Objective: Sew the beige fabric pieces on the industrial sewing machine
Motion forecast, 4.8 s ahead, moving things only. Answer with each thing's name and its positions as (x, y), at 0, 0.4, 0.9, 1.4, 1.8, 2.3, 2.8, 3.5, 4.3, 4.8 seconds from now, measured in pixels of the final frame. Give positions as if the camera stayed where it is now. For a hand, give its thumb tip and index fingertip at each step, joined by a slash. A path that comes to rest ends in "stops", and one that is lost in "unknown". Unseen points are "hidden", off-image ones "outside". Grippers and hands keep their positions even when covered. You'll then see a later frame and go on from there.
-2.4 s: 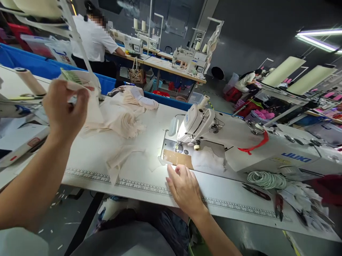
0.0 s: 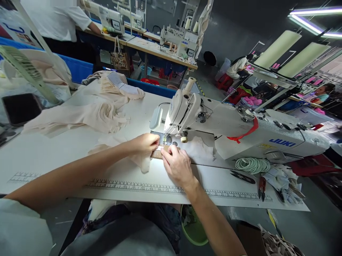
beige fabric piece: (99, 149) (98, 158) (100, 150) (101, 149) (103, 148) (102, 148) (116, 154) outside hidden hidden
beige fabric piece: (140, 161) (117, 148) (117, 147) (119, 146) (120, 141) (119, 141) (139, 147) outside hidden hidden
small sheer white mesh piece: (160, 149) (161, 149) (166, 144) (167, 143) (170, 143) (169, 143) (157, 145) hidden hidden hidden
left hand: (155, 145)/(154, 148) (155, 160)/(162, 159) (158, 152)/(162, 149) (159, 152)/(160, 151) (159, 151)/(159, 151) (160, 149)/(159, 149) (149, 130)/(150, 129) (9, 223)/outside unknown
right hand: (164, 156)/(161, 150) (164, 156)/(160, 152) (175, 148)/(171, 141) (175, 147)/(171, 145) (179, 137)/(179, 148) (177, 138)/(179, 151) (157, 154)/(154, 149) (117, 242)/(121, 245) (189, 178)/(184, 177) (200, 152)/(199, 151)

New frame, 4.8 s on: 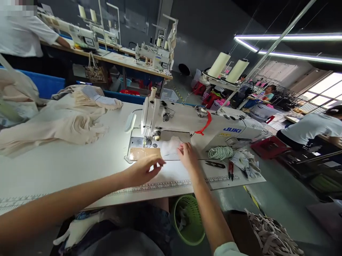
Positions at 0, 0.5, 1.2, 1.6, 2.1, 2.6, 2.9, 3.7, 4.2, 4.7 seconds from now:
beige fabric piece: hidden hidden hidden (70, 144) (95, 157) (105, 165) (103, 165) (109, 168) (109, 174) (112, 170)
small sheer white mesh piece: hidden (177, 142) (175, 146) (173, 145) (139, 154) (138, 155) (138, 154) (141, 151) (143, 149) (148, 147)
left hand: (164, 168)/(164, 163) (175, 146)/(173, 146) (113, 144)/(114, 142) (80, 137)/(79, 138) (118, 143)/(117, 145) (137, 150)/(136, 152) (138, 149)/(136, 152) (138, 148)/(139, 150) (137, 158)/(140, 157) unknown
right hand: (179, 149)/(178, 149) (180, 149)/(180, 149) (180, 149)/(180, 149) (181, 147)/(180, 147) (146, 159)/(142, 152) (143, 158)/(141, 154) (145, 156)/(144, 156) (143, 157)/(142, 155) (147, 153)/(145, 150) (154, 149)/(151, 147)

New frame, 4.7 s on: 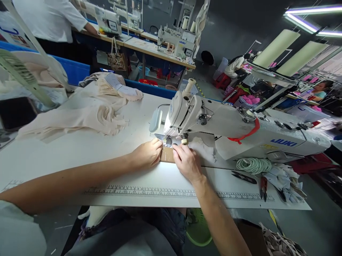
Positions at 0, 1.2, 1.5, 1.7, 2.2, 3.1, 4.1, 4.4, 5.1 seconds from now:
beige fabric piece: (131, 168) (127, 164) (124, 163) (115, 172) (111, 168) (87, 181) (92, 178) stops
beige fabric piece: hidden hidden hidden hidden hidden hidden (86, 138) (107, 151) (137, 161)
small sheer white mesh piece: (168, 146) (168, 145) (155, 147) (150, 151) (147, 155) (146, 159) (153, 153) (155, 155) (162, 151)
right hand: (175, 150)/(171, 147) (175, 145)/(174, 151) (159, 153)/(159, 153) (145, 153)/(154, 147) (150, 150)/(147, 148) (152, 159)/(146, 160) (172, 156)/(159, 150) (166, 162)/(157, 156) (169, 163)/(159, 157)

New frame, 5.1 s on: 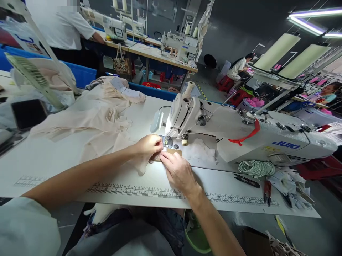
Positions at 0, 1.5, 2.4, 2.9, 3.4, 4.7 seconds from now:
beige fabric piece: (97, 148) (97, 148) (97, 147) (98, 146) (106, 143) hidden
beige fabric piece: (138, 161) (123, 146) (123, 146) (124, 145) (132, 157) hidden
small sheer white mesh piece: (162, 152) (166, 147) (172, 146) (171, 145) (153, 142) hidden
left hand: (162, 148)/(159, 149) (160, 158)/(161, 157) (162, 154)/(159, 155) (163, 151)/(159, 152) (146, 138)/(143, 141) (97, 221)/(111, 210)
right hand: (169, 163)/(160, 158) (174, 155)/(167, 147) (180, 140)/(178, 149) (178, 138)/(178, 151) (135, 177)/(141, 154) (196, 176)/(191, 175)

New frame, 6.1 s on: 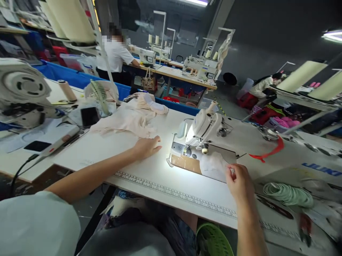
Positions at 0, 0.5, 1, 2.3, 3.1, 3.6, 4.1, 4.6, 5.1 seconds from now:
beige fabric piece: hidden (136, 132) (142, 151) (152, 159) (150, 168) (152, 167) (152, 166) (153, 164) (150, 161)
small sheer white mesh piece: (218, 164) (217, 163) (179, 159) (179, 159) (185, 154) (188, 155) (189, 154) (190, 153) (175, 154)
left hand: (159, 146)/(158, 142) (140, 128)/(140, 131) (157, 145)/(159, 143) (178, 154)/(176, 156) (178, 161)/(179, 160) (180, 159)/(179, 159) (180, 159)/(178, 158) (181, 155)/(179, 156) (171, 150)/(165, 155)
right hand: (228, 169)/(225, 167) (226, 169)/(222, 167) (186, 165)/(181, 157) (182, 162)/(181, 160) (191, 159)/(188, 155) (196, 158)/(192, 155) (198, 149)/(196, 158) (198, 150)/(198, 162) (171, 161)/(178, 161)

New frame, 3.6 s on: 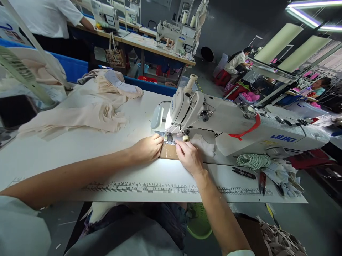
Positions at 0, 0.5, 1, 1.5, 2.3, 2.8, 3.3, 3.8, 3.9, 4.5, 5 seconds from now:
beige fabric piece: (128, 165) (128, 164) (129, 162) (124, 160) (100, 157) (100, 157) (100, 157) (100, 157) (100, 157) (100, 157) (96, 146)
beige fabric piece: hidden hidden hidden hidden (91, 126) (76, 117) (109, 146) (135, 158) (135, 158) (136, 157) (120, 145)
small sheer white mesh piece: (169, 143) (170, 142) (170, 141) (154, 146) (155, 153) (159, 155) (156, 150) (162, 147) stops
left hand: (161, 149)/(160, 149) (160, 149)/(159, 148) (161, 144)/(160, 145) (148, 143)/(142, 149) (104, 130)/(108, 130) (72, 106)/(74, 105) (132, 136)/(131, 140) (159, 146)/(156, 147) (159, 146)/(157, 147) (159, 144)/(157, 146) (157, 153)/(162, 153)
right hand: (177, 145)/(173, 143) (179, 136)/(178, 145) (179, 137)/(179, 148) (150, 154)/(159, 151) (169, 150)/(167, 150) (178, 155)/(168, 152) (166, 159)/(157, 151) (172, 157)/(162, 152) (175, 155)/(165, 152) (172, 154)/(163, 147) (169, 154)/(162, 150)

